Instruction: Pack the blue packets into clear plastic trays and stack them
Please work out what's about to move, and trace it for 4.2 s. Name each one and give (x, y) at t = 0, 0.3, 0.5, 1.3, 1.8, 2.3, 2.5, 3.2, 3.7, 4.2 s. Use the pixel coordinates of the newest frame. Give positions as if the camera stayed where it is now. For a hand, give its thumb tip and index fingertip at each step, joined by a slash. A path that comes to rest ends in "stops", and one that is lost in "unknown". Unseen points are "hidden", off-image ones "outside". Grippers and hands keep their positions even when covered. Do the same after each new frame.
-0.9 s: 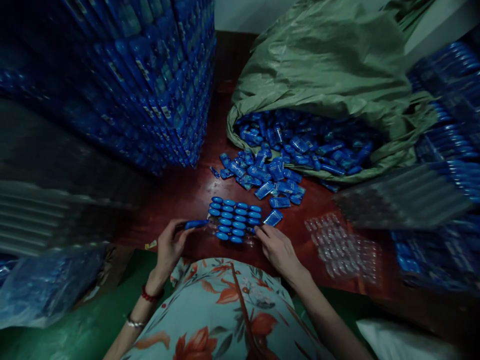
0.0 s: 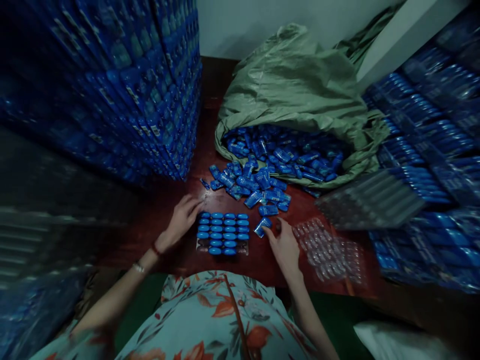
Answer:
clear plastic tray of blue packets: (223, 233) (223, 233) (223, 233) (223, 233) (227, 225) (233, 219) stops
blue packet: (263, 227) (265, 225) (262, 242) hidden hidden hidden hidden hidden hidden hidden
blue packet: (216, 184) (217, 183) (207, 194) (199, 247) hidden hidden hidden hidden hidden hidden
left hand: (203, 206)/(207, 204) (217, 189)/(218, 180) (205, 197)/(206, 193) (190, 256)/(198, 247) (199, 235)/(211, 230) (205, 234)/(216, 226) (202, 233)/(215, 225) (202, 196)/(207, 189) (215, 221)/(214, 220) (302, 273)/(300, 271)
right hand: (265, 227)/(273, 220) (260, 225)/(267, 220) (264, 239)/(265, 231) (253, 253)/(238, 244) (257, 244)/(242, 233) (256, 240)/(244, 229) (256, 239)/(243, 229) (264, 230)/(258, 222) (347, 274)/(343, 264) (323, 255)/(313, 247)

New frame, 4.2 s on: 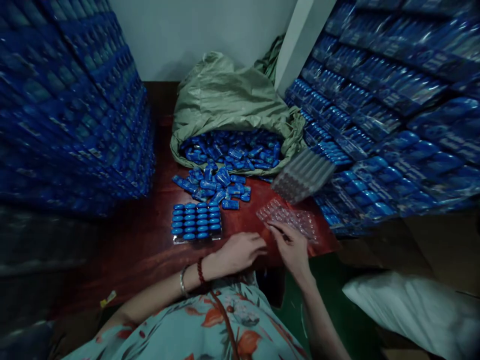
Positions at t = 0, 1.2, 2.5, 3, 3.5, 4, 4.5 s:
clear plastic tray of blue packets: (197, 222) (197, 222) (198, 223) (197, 222) (195, 219) (155, 173) hidden
blue packet: hidden (157, 236) (174, 245) hidden hidden hidden hidden
left hand: (261, 247)/(261, 246) (148, 235)/(148, 231) (164, 252)/(175, 241) (173, 250)/(184, 241) unknown
right hand: (272, 226)/(265, 222) (221, 240)/(217, 236) (226, 239)/(210, 235) (215, 237)/(207, 227) (196, 215)/(194, 198) (156, 155)/(165, 88) unknown

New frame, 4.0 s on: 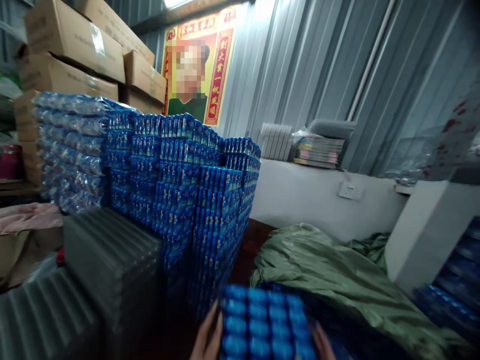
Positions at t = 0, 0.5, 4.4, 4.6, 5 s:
clear plastic tray of blue packets: (264, 325) (225, 157) (240, 162) stops
left hand: (234, 355)/(227, 281) (238, 165)/(213, 147) (239, 222)/(222, 208) (248, 181)/(233, 162) (244, 175)/(232, 162)
right hand: (284, 317)/(311, 277) (247, 139)/(247, 141) (213, 294)/(227, 277) stops

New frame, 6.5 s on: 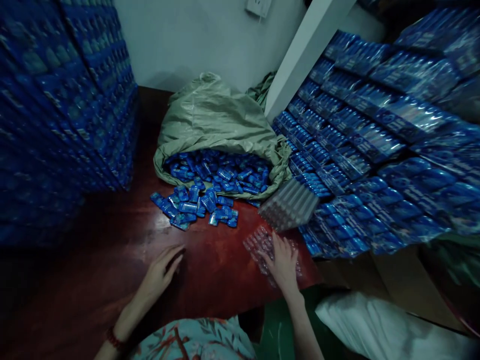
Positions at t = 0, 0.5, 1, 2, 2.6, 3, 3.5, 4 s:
clear plastic tray: (266, 252) (229, 252) (152, 283) stops
blue packet: hidden hidden (157, 215) (163, 245) (169, 243) (164, 247) (154, 253) (154, 253)
blue packet: hidden hidden (219, 214) (172, 245) (169, 245) (166, 251) (162, 259) (162, 259)
blue packet: hidden hidden hidden hidden hidden hidden (161, 213) (129, 240)
blue packet: hidden hidden hidden hidden hidden hidden (176, 225) (180, 267)
left hand: (180, 257)/(185, 248) (189, 252)/(189, 234) (170, 218)/(169, 211) (165, 246)/(172, 242) (167, 247)/(179, 243) (169, 250)/(178, 248) (171, 214)/(166, 204) (133, 236)/(126, 225)
right hand: (267, 244)/(275, 230) (234, 237)/(227, 229) (225, 217)/(223, 204) (199, 242)/(190, 233) (192, 244)/(180, 239) (190, 252)/(183, 241) (188, 223)/(179, 214) (199, 262)/(193, 253)

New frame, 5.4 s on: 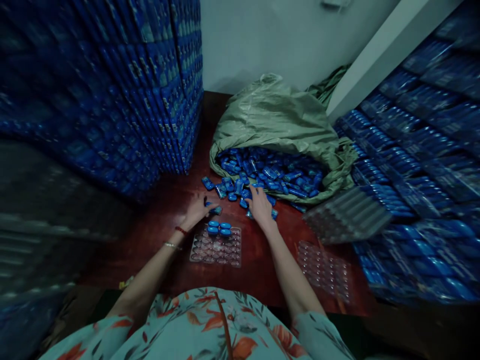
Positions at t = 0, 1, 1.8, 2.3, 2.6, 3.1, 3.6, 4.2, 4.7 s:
blue packet: (215, 210) (205, 237) (215, 228) (214, 225) stops
blue packet: (247, 196) (225, 238) (226, 228) (226, 225) stops
blue packet: hidden (253, 214) (253, 214) (253, 214) (253, 214) (246, 225) (236, 241) (214, 232) (213, 230)
blue packet: hidden (272, 217) (272, 217) (272, 217) (273, 213) (274, 230) (275, 248) (227, 235) (225, 231)
blue packet: hidden (265, 210) (265, 210) (265, 210) (265, 210) (263, 231) (260, 235) stops
left hand: (215, 205)/(208, 197) (200, 242)/(206, 234) (210, 232)/(217, 230) (213, 231)/(219, 232) (221, 233)/(225, 224) (252, 216)/(257, 207) (233, 242)/(238, 233) (208, 237)/(217, 232) (209, 237)/(217, 230)
right hand: (246, 201)/(246, 190) (232, 245)/(221, 242) (232, 234)/(221, 227) (228, 233)/(218, 226) (259, 219)/(259, 209) (262, 239)/(267, 223) (271, 249)/(272, 241) (233, 240)/(225, 235) (228, 239)/(218, 231)

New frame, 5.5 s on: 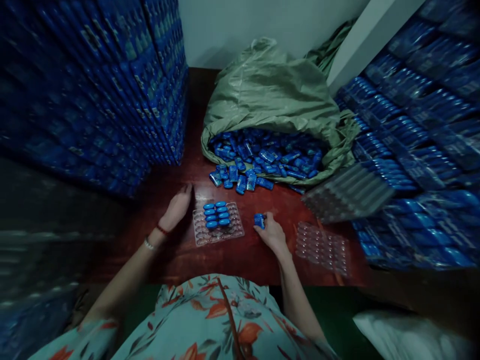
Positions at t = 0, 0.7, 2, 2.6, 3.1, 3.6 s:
blue packet: (259, 220) (225, 232) (223, 224) stops
blue packet: (187, 189) (211, 233) (210, 225) stops
blue packet: (216, 179) (216, 179) (216, 179) (221, 178) (194, 198) (194, 202)
blue packet: (241, 184) (241, 184) (241, 184) (241, 189) (281, 276) hidden
left hand: (191, 195)/(193, 188) (207, 238)/(212, 233) (202, 218)/(208, 212) (221, 182)/(224, 170) (192, 201)/(192, 197) (191, 196)/(192, 189)
right hand: (257, 226)/(262, 217) (234, 239)/(221, 232) (239, 209)/(233, 202) (236, 197)/(239, 181) (293, 286)/(270, 267) (310, 288)/(307, 286)

